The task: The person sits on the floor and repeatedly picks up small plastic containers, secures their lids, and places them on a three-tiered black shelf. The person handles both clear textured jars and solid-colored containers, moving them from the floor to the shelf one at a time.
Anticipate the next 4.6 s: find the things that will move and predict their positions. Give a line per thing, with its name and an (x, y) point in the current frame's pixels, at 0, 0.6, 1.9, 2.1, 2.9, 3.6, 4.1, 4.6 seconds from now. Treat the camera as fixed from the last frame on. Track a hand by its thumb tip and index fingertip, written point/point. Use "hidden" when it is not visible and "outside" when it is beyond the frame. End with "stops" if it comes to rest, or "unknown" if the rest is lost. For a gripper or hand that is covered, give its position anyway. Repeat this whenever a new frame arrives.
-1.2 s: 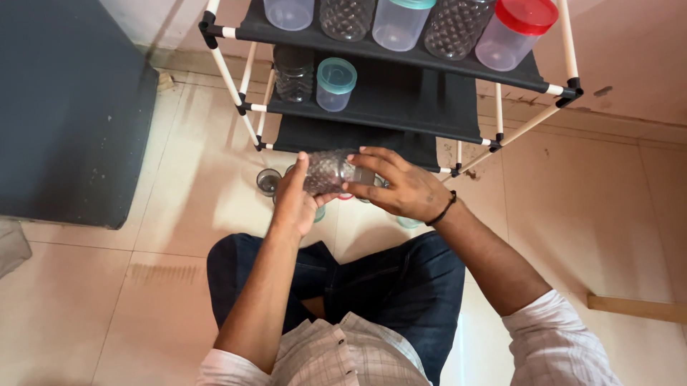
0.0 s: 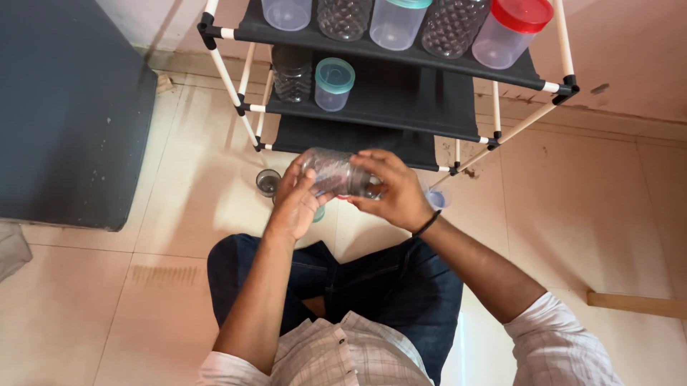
right hand: (355, 201)/(351, 165) (361, 202)/(344, 185) (365, 204)/(349, 187) (355, 205)/(358, 163) (364, 202)/(358, 167) (364, 203)/(349, 191) (357, 208)/(351, 175) (359, 203)/(364, 160)

